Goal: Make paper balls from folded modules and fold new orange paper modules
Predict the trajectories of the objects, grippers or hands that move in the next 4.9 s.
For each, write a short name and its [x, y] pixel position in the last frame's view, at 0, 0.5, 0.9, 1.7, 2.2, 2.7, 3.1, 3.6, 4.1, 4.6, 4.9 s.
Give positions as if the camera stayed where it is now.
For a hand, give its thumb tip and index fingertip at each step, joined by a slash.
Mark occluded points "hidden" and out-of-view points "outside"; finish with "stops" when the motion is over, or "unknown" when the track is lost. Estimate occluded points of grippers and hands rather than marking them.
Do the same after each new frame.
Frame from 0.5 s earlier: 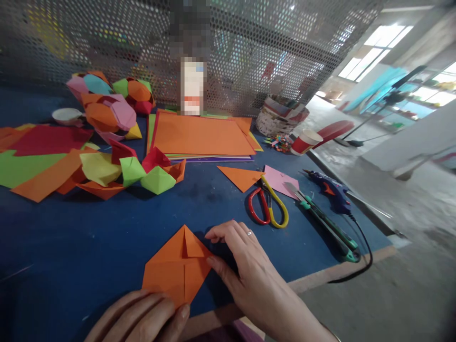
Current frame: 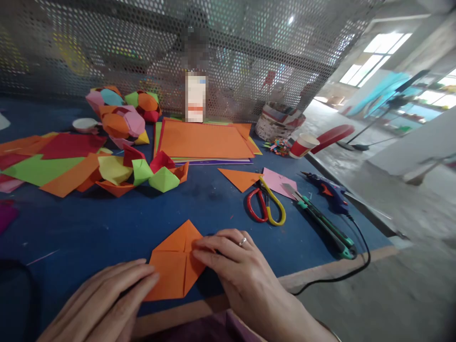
folded orange paper module: [178, 261] [185, 267] [191, 261] [194, 248] [195, 247] [195, 245] [192, 247] [192, 247] [193, 251] [189, 251] [188, 254]
right hand: [219, 259]/[190, 257] [210, 296]/[190, 292] [212, 297]/[194, 289] [207, 291]/[196, 286] [205, 291]/[196, 288] [204, 286]/[189, 276] [201, 284]/[191, 281] [199, 282]/[191, 282] [215, 276]/[196, 270] [204, 253]/[197, 259] [199, 261]/[201, 266]

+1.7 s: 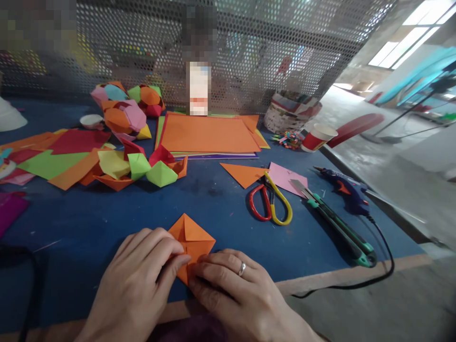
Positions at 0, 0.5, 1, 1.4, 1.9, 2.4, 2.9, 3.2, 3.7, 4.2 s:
left hand: [182, 250]/[179, 260] [182, 251]/[176, 264] [182, 252]/[179, 264] [179, 251]/[168, 254] [173, 250]/[162, 252] [163, 262]/[180, 244] [171, 265]/[174, 272] [168, 271]/[176, 288] [183, 264]/[179, 283] [184, 265]/[179, 286]
right hand: [197, 291]/[187, 284] [195, 290]/[188, 286] [195, 284]/[181, 273] [192, 283]/[183, 278] [191, 280]/[184, 280] [206, 275]/[187, 267] [198, 251]/[191, 256] [193, 259]/[194, 264] [198, 253]/[196, 263] [197, 255]/[197, 263]

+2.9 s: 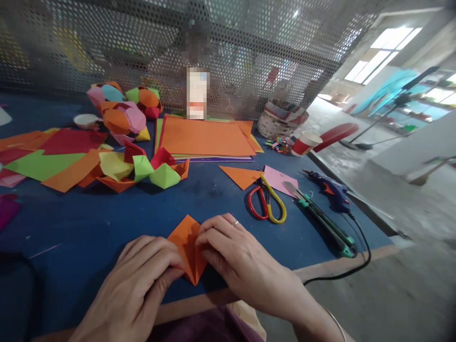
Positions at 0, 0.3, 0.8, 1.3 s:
left hand: [180, 264]/[183, 271] [176, 270]/[184, 286] [190, 262]/[187, 282] [191, 263]/[187, 284]
right hand: [204, 249]/[197, 255] [199, 257]/[201, 262] [203, 252]/[203, 262] [202, 254]/[203, 261]

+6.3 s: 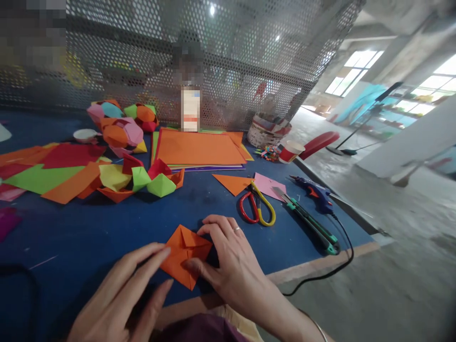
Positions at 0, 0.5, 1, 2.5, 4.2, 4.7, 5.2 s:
folded orange paper module: [185, 256] [183, 255] [182, 256] [178, 228] [170, 248] [174, 223] [176, 222]
right hand: [188, 260]/[196, 239] [201, 257]/[199, 234] [191, 242]/[189, 230] [185, 220]/[195, 233] [176, 259]/[177, 249] [186, 219]/[190, 228] [182, 229]/[177, 220]

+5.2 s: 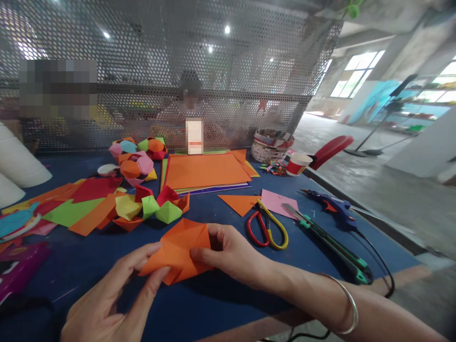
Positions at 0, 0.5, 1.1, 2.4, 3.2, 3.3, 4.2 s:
folded orange paper module: [180, 252] [180, 253] [184, 261] [182, 265] [181, 262] [178, 258] [178, 255]
left hand: [161, 267]/[152, 251] [166, 267]/[159, 254] [163, 274]/[159, 253] [167, 272]/[165, 258] [162, 271]/[164, 269] [159, 270]/[160, 267] [163, 267]/[160, 266]
right hand: [183, 261]/[181, 249] [183, 266]/[179, 254] [184, 272]/[179, 262] [182, 269]/[191, 271] [179, 269]/[191, 260] [179, 281]/[184, 249] [184, 264]/[181, 252]

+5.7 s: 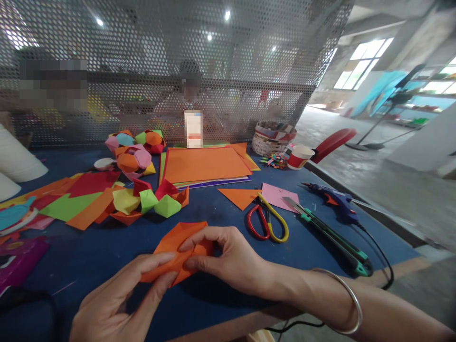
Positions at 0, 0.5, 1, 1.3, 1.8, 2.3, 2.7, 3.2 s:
left hand: [170, 275]/[168, 260] [165, 268]/[162, 256] [166, 266]/[165, 268] [161, 266]/[155, 271] [157, 269]/[151, 272] [161, 271]/[160, 258] [157, 271]/[162, 264] [159, 274]/[164, 263]
right hand: [180, 268]/[178, 252] [185, 258]/[182, 254] [183, 257]/[184, 257] [184, 259]/[185, 260] [178, 265]/[187, 259] [176, 269]/[189, 256] [185, 255]/[193, 226] [182, 256]/[190, 227]

